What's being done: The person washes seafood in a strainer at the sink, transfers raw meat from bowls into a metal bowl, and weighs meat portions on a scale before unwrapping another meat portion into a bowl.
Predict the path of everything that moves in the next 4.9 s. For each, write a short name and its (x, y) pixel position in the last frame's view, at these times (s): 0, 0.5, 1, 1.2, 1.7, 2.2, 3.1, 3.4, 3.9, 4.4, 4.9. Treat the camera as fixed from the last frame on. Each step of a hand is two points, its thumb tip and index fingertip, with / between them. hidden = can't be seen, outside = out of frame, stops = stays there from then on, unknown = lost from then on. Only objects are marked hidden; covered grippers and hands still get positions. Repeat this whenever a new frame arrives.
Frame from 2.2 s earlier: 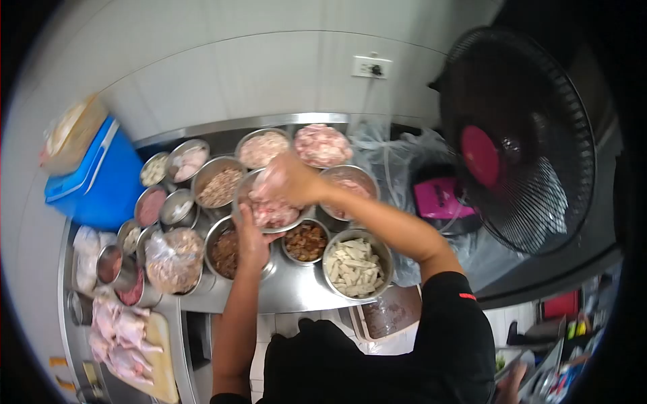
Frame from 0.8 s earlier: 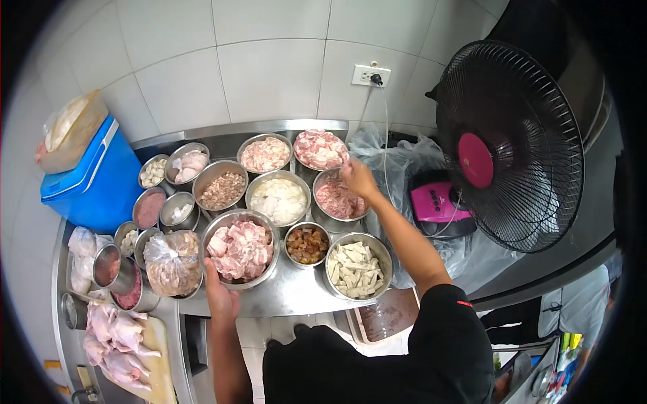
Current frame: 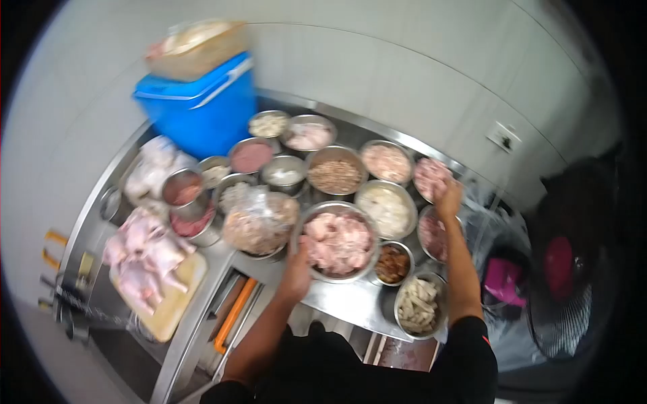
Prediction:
small steel bowl: (336, 241) (338, 252) (327, 262) (328, 262) (349, 250) (355, 253) (312, 290) (290, 302) (293, 300) (331, 308) (341, 380)
heap of raw pork slices: (337, 242) (339, 252) (327, 263) (328, 263) (349, 251) (355, 254) (312, 290) (289, 301) (293, 299) (331, 309) (341, 382)
raw pork slice: hidden hidden hidden (446, 174) (465, 166) (402, 208) hidden hidden hidden hidden hidden
raw pork slice: hidden hidden hidden hidden hidden hidden hidden hidden (452, 163) (363, 294) hidden
left hand: (301, 240)/(315, 234) (304, 248)/(318, 242) (291, 259)/(301, 250) (292, 260)/(303, 251) (319, 244)/(337, 240) (324, 246)/(336, 239) (272, 290)/(288, 279) (253, 306)/(268, 291) (258, 304)/(274, 289) (297, 303)/(307, 288) (315, 370)/(329, 358)
right hand: (434, 184)/(444, 177) (434, 187)/(441, 179) (436, 183)/(439, 176) (445, 176)/(449, 174) (469, 155)/(470, 155) (391, 219)/(389, 205) (424, 177)/(425, 170) (420, 169)/(422, 166) (458, 155)/(452, 155) (370, 292)/(364, 284) (379, 403)/(369, 385)

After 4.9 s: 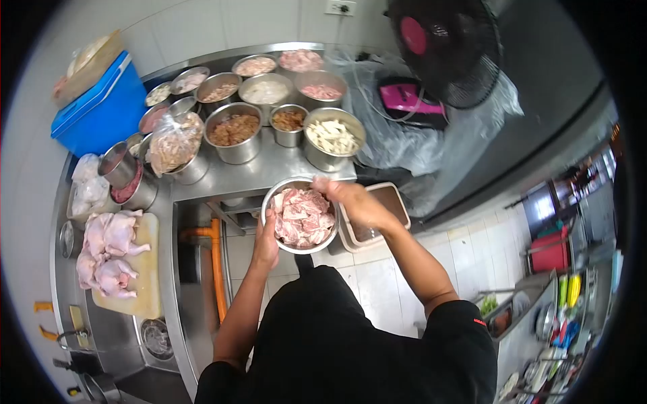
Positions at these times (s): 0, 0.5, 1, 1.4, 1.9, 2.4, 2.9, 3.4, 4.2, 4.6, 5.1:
small steel bowl: (300, 215) (377, 245) (496, 271) (552, 280) (569, 305) (563, 329) stops
heap of raw pork slices: (302, 217) (378, 245) (496, 272) (552, 281) (569, 305) (564, 329) stops
left hand: (267, 211)/(277, 202) (362, 224)/(370, 226) (500, 251)/(494, 256) (558, 263)/(552, 269) (576, 294)/(571, 298) (571, 319)/(567, 321) (570, 321)/(565, 323) (571, 312)/(567, 314) (571, 314)/(568, 317) (570, 315)/(568, 317) (573, 290)/(571, 293)
right hand: (331, 184)/(318, 188) (436, 282)/(431, 283) (384, 365)/(382, 364) (412, 371)/(410, 372) (406, 363)/(404, 362) (463, 312)/(462, 311) (497, 331)/(491, 331) (568, 338)/(566, 341) (567, 323)/(571, 323) (568, 326)/(570, 325) (574, 329)/(575, 329)

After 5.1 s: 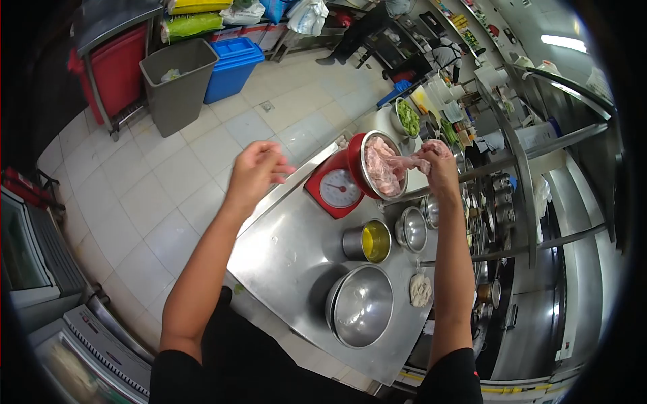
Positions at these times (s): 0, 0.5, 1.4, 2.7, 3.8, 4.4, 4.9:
large steel mixing bowl: (363, 306) (363, 306) (363, 306) (363, 306) (363, 306) (376, 317) (467, 345)
handful of raw pork strips: (414, 160) (426, 147) (399, 157) (421, 159) (462, 238) (435, 374) outside
left hand: (278, 149)/(281, 149) (187, 217)/(193, 218) (173, 250)/(181, 253) (180, 252)/(187, 255) (268, 268)/(267, 246) (366, 301)/(365, 292) (469, 345)/(468, 341)
right hand: (422, 153)/(424, 145) (441, 136)/(444, 131) (406, 150)/(405, 144) (424, 146)/(422, 142) (491, 220)/(478, 221) (454, 366)/(451, 366) outside

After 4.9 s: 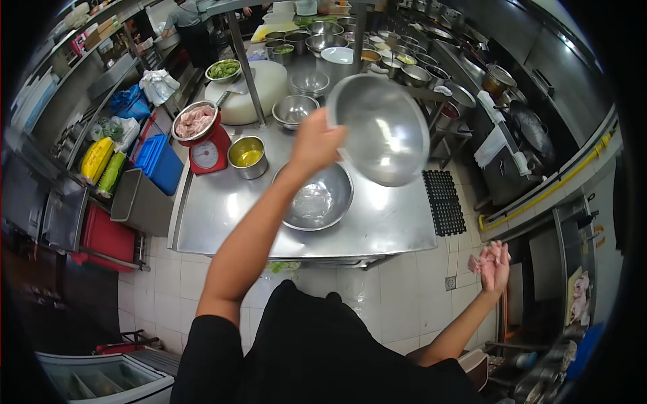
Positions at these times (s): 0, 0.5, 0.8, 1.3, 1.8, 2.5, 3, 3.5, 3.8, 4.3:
large steel mixing bowl: (378, 129) (377, 149) (216, 206) (211, 214) stops
handful of raw pork strips: (485, 262) (484, 300) (471, 243) (194, 100) (191, 92) (210, 108) (205, 115) (199, 111) (196, 98) (181, 92)
left hand: (344, 128)/(341, 127) (324, 160)/(324, 140) (186, 235)/(187, 224) (190, 236)/(186, 240) (186, 231)/(183, 241) (188, 233)/(188, 241) (188, 234)/(188, 240) (190, 234)/(191, 242) (191, 235)/(192, 244) (167, 256)/(180, 260)
right hand: (506, 246)/(500, 243) (505, 294)/(501, 289) (493, 224)/(486, 222) (186, 76)/(185, 83) (178, 72)/(182, 84) (210, 115)/(209, 107) (205, 115)/(205, 109) (195, 112)/(199, 102) (187, 101)/(191, 96) (173, 83)/(173, 84)

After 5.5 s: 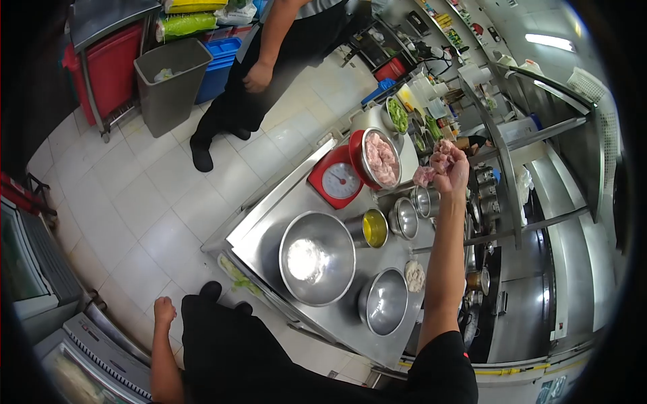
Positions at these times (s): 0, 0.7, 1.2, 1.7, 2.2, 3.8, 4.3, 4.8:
handful of raw pork strips: (434, 166) (436, 377) outside (339, 394) (314, 377) (344, 387) (323, 384) (308, 381)
left hand: (167, 296)/(170, 305) (143, 296)/(149, 301) (239, 286)/(217, 267) unknown
right hand: (451, 146)/(448, 145) (450, 370)/(444, 371) (372, 403)/(367, 402) unknown

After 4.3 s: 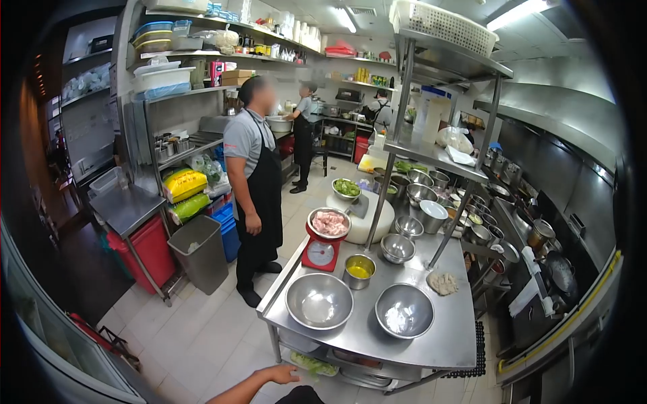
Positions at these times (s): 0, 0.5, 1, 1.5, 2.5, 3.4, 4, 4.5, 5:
small steel bowl: (329, 223) (329, 223) (329, 223) (329, 223) (329, 223) (328, 219) (319, 293) (319, 257) hidden
heap of raw pork slices: (329, 222) (329, 222) (329, 222) (329, 222) (329, 222) (329, 219) (329, 295) (327, 310) (327, 310)
handful of raw pork strips: outside outside outside (360, 390) outside outside outside outside hidden

